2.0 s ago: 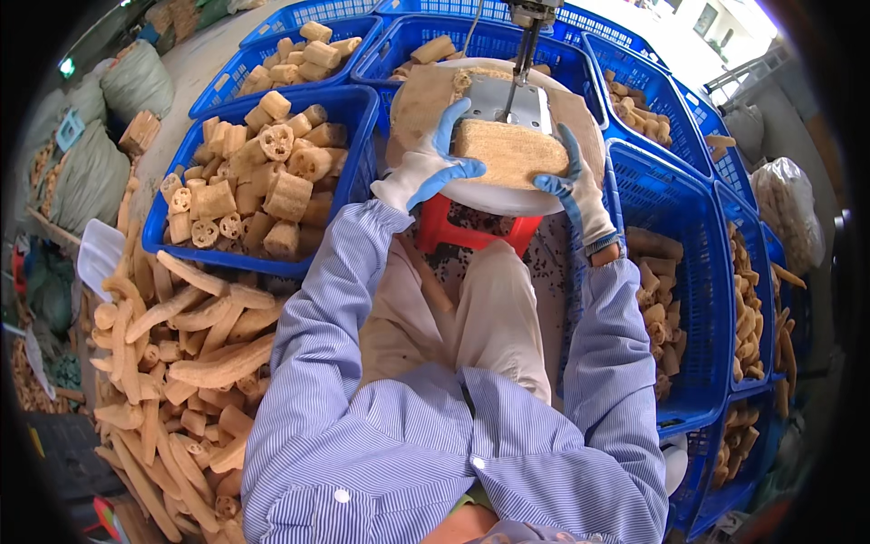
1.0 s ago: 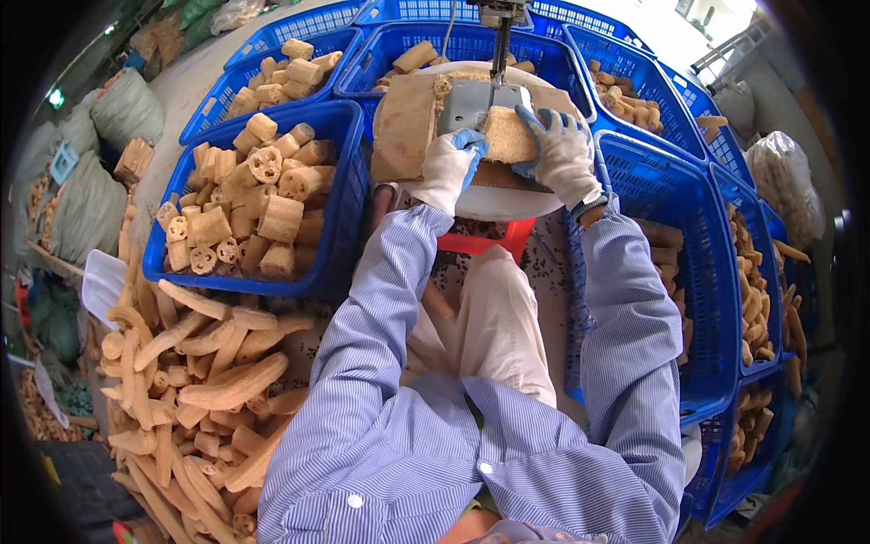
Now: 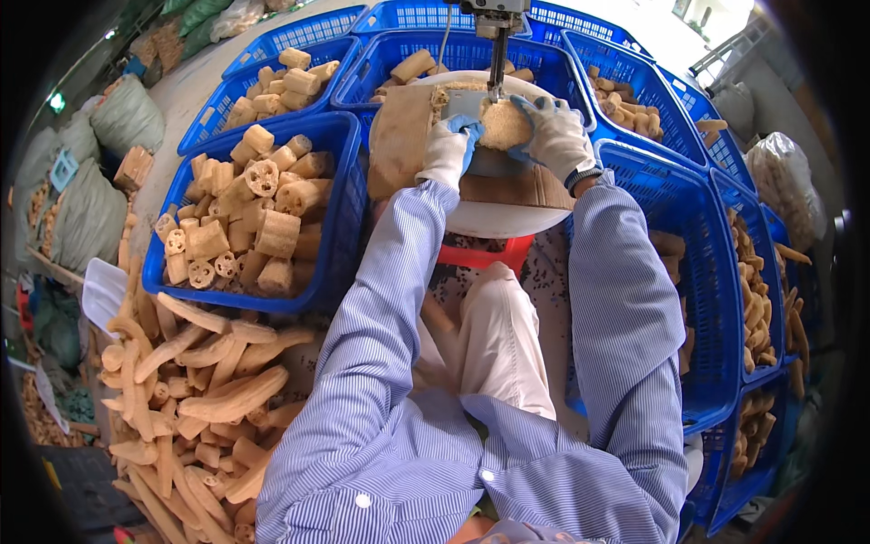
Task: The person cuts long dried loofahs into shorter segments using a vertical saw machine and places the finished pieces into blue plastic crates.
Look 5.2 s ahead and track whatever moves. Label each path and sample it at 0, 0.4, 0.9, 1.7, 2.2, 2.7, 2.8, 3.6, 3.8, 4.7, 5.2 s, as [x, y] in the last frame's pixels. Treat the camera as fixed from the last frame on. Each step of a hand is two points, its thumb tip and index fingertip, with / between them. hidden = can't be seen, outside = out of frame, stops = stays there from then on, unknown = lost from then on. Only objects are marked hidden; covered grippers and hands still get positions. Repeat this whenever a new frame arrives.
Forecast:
short thick loofah piece: [506, 124] [511, 120] [515, 156] [628, 259] [478, 149] [463, 143] [462, 142] [460, 131] [457, 128] [406, 105] [328, 207]
left hand: [480, 127]/[482, 126] [485, 152]/[475, 119] [494, 171]/[483, 165] [628, 265]/[611, 209] [446, 150]/[435, 115] [434, 145]/[420, 113] [432, 143]/[416, 111] [434, 118]/[425, 102] [429, 115]/[420, 101] [368, 108]/[394, 107] [325, 222]/[368, 210]
right hand: [520, 147]/[519, 97] [520, 140]/[524, 94] [528, 177]/[531, 126] [633, 291]/[645, 210] [517, 169]/[525, 141] [500, 157]/[507, 140] [501, 154]/[505, 139] [498, 135]/[502, 130] [494, 130]/[499, 126] [553, 130]/[546, 126] [603, 260]/[595, 241]

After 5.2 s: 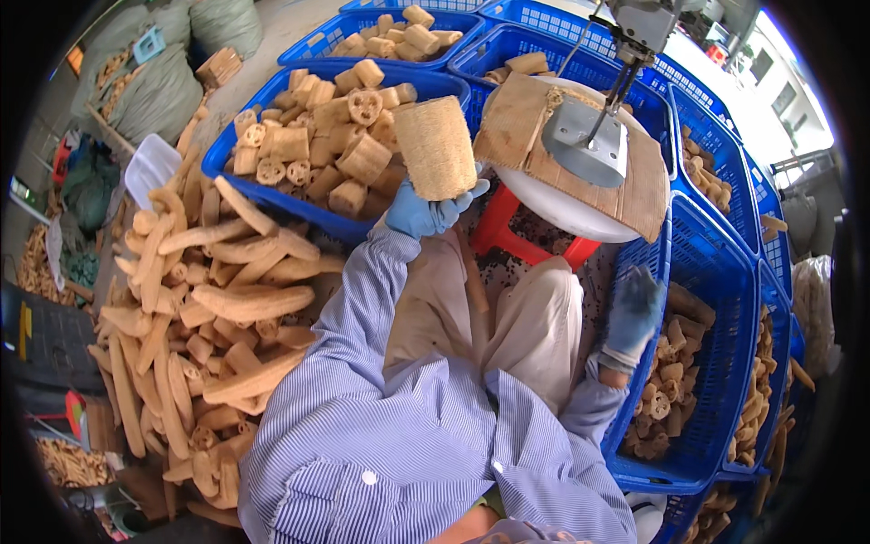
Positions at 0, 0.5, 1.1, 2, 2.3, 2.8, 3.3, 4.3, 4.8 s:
short thick loofah piece: [435, 147] [362, 257] hidden hidden hidden hidden hidden hidden hidden
short ridged loofah piece: hidden hidden hidden [354, 323] [354, 323] [377, 318] [384, 271] [600, 190] [600, 187]
left hand: [426, 159]/[471, 163] [373, 284]/[379, 254] [357, 335]/[368, 329] [330, 315]/[327, 316] [403, 331]/[388, 328] [383, 319]/[384, 327] [397, 287]/[407, 255] [548, 184]/[555, 148] [553, 192]/[557, 146]
right hand: [651, 291]/[649, 273] [372, 279]/[354, 207] [377, 144]/[369, 112] [429, 244]/[410, 217] [422, 253]/[409, 223] [436, 254]/[426, 222] [424, 240]/[419, 191] [618, 219]/[632, 181] [610, 218]/[630, 178]

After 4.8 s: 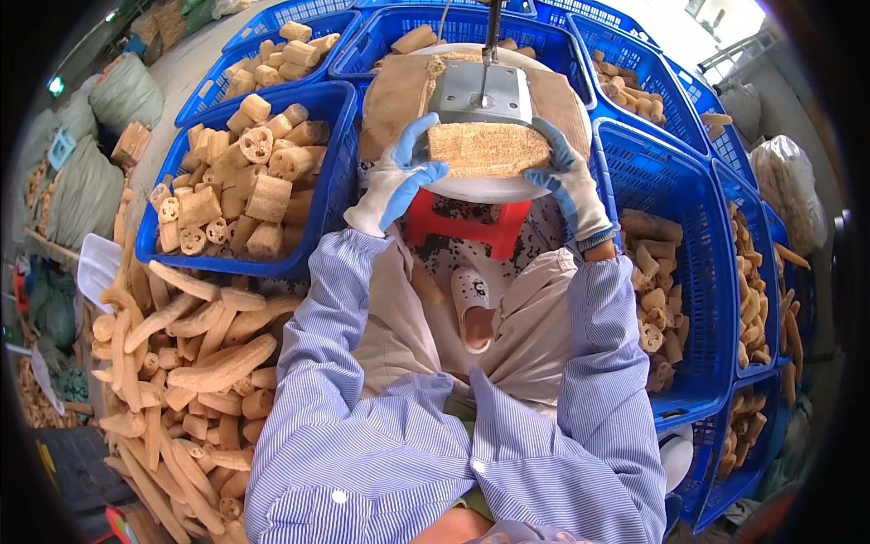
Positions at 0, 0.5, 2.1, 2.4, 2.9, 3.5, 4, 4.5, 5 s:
short ridged loofah piece: [488, 150] [484, 122] [497, 127] [503, 124] [504, 109] [505, 98] [508, 92] [512, 90] [521, 88]
left hand: [448, 169]/[439, 119] [440, 123]/[437, 95] [451, 124]/[444, 98] [462, 124]/[454, 95] [475, 115]/[467, 83] [473, 99]/[472, 74] [470, 76]/[465, 76] [463, 65]/[458, 74] [450, 54]/[448, 67]
right hand: [523, 173]/[534, 122] [510, 141]/[530, 97] [530, 154]/[543, 112] [512, 154]/[535, 96] [517, 140]/[536, 92] [521, 129]/[539, 85] [518, 107]/[535, 83] [518, 88]/[531, 83] [526, 85]/[538, 84]

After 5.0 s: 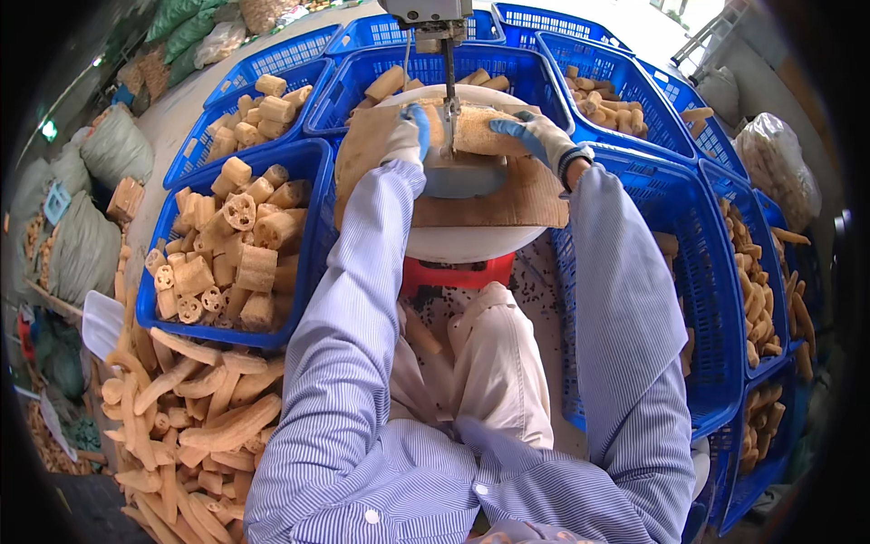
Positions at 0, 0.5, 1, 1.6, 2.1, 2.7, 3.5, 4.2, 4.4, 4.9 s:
short ridged loofah piece: [491, 132] [649, 213] [462, 198] [441, 163] [445, 160] [447, 148] [447, 133] [267, 167] [269, 202] hidden
small loofah end piece: hidden hidden hidden hidden hidden hidden [479, 126] [597, 179] [633, 263] hidden
left hand: [417, 103]/[419, 115] [540, 213]/[557, 200] [429, 199]/[426, 165] [417, 169]/[409, 143] [421, 165]/[411, 136] [418, 145]/[413, 126] [416, 103]/[409, 107] [257, 172]/[279, 169] [265, 234]/[276, 226] [303, 398]/[308, 393]
right hand: [498, 126]/[512, 120] [635, 251]/[694, 176] [499, 220]/[508, 167] [476, 179]/[484, 141] [474, 179]/[485, 140] [471, 166]/[486, 133] [472, 127]/[476, 125] [618, 194]/[602, 186] [646, 275]/[636, 266] [656, 324]/[656, 316]

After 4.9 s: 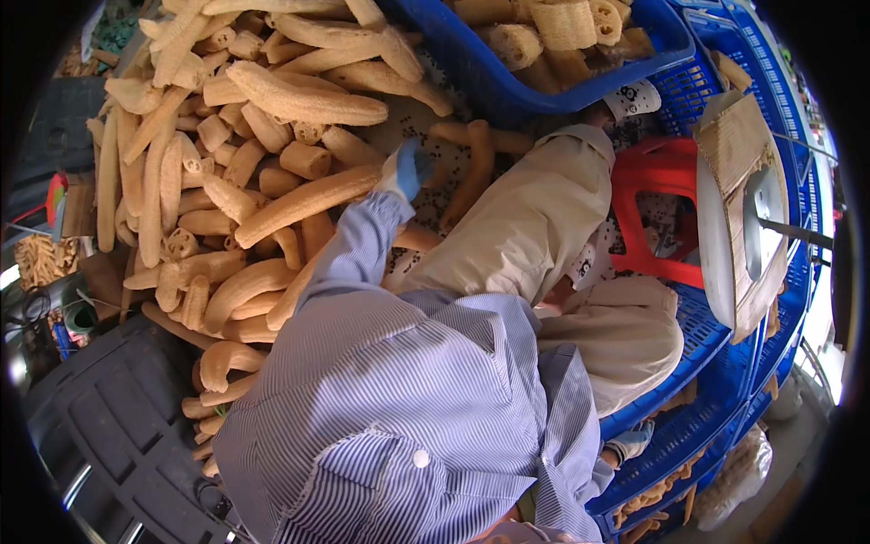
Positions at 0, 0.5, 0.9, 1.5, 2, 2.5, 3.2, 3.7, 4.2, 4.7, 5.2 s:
long curved dried loofah: [302, 98] [303, 106] [303, 98] outside [770, 412] [785, 350] [794, 319] [758, 473] [735, 496] [787, 357] [786, 310]
small loofah end piece: hidden hidden hidden hidden hidden hidden [768, 187] [724, 391] hidden hidden hidden
left hand: [416, 140]/[421, 139] [349, 107]/[373, 103] [338, 124]/[376, 105] [691, 359]/[686, 346] [752, 255]/[748, 228] [755, 228]/[758, 218] [766, 188]/[764, 175] [724, 367]/[733, 358] [720, 383]/[748, 361] [759, 219]/[770, 192] [753, 188]/[768, 159]
right hand: [644, 424]/[647, 418] [649, 421]/[657, 414] [657, 406]/[667, 400] [624, 358]/[698, 354] [730, 318]/[774, 299] [743, 268]/[776, 254] [760, 246]/[790, 233] [738, 414]/[787, 412] [709, 399]/[757, 402] [747, 288]/[778, 278] [743, 264]/[776, 252]

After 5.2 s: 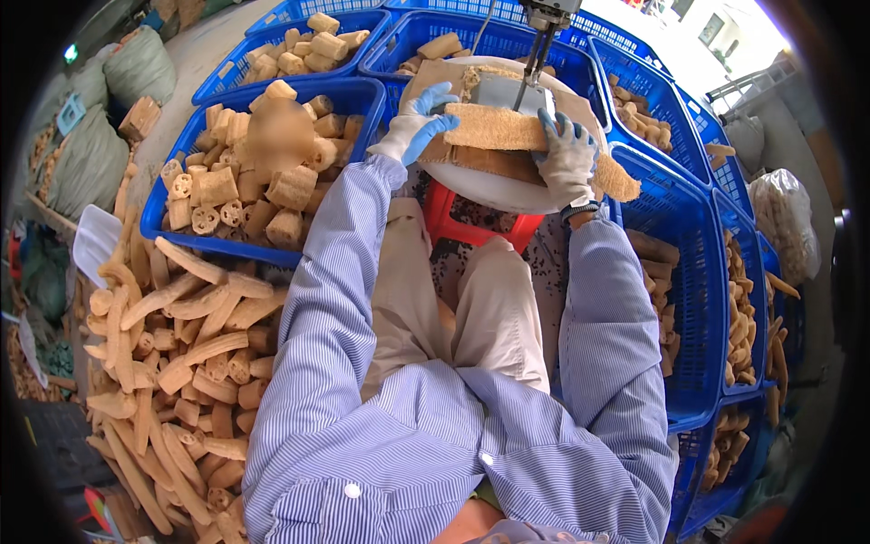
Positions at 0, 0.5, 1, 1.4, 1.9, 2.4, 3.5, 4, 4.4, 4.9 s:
long curved dried loofah: [541, 136] [545, 130] [548, 115] [579, 114] [577, 175] [578, 183] [508, 155] [472, 119] [471, 107] [455, 102]
cylindrical loofah segment: hidden hidden hidden [474, 91] [396, 96] outside hidden hidden hidden hidden
left hand: [460, 120]/[452, 87] [457, 113]/[463, 99] [454, 79]/[449, 87] [441, 64]/[443, 76] [388, 135]/[339, 108] [325, 37]/[283, 10] [463, 142]/[458, 119] [428, 109]/[424, 79] [428, 95]/[423, 72] [412, 103]/[414, 93]
right hand: [537, 154]/[541, 112] [533, 147]/[537, 111] [537, 121]/[545, 104] [537, 115]/[548, 100] [554, 182]/[548, 137] [552, 189]/[549, 144] [552, 177]/[558, 144] [523, 139]/[532, 122] [523, 122]/[531, 110] [552, 134]/[562, 122]

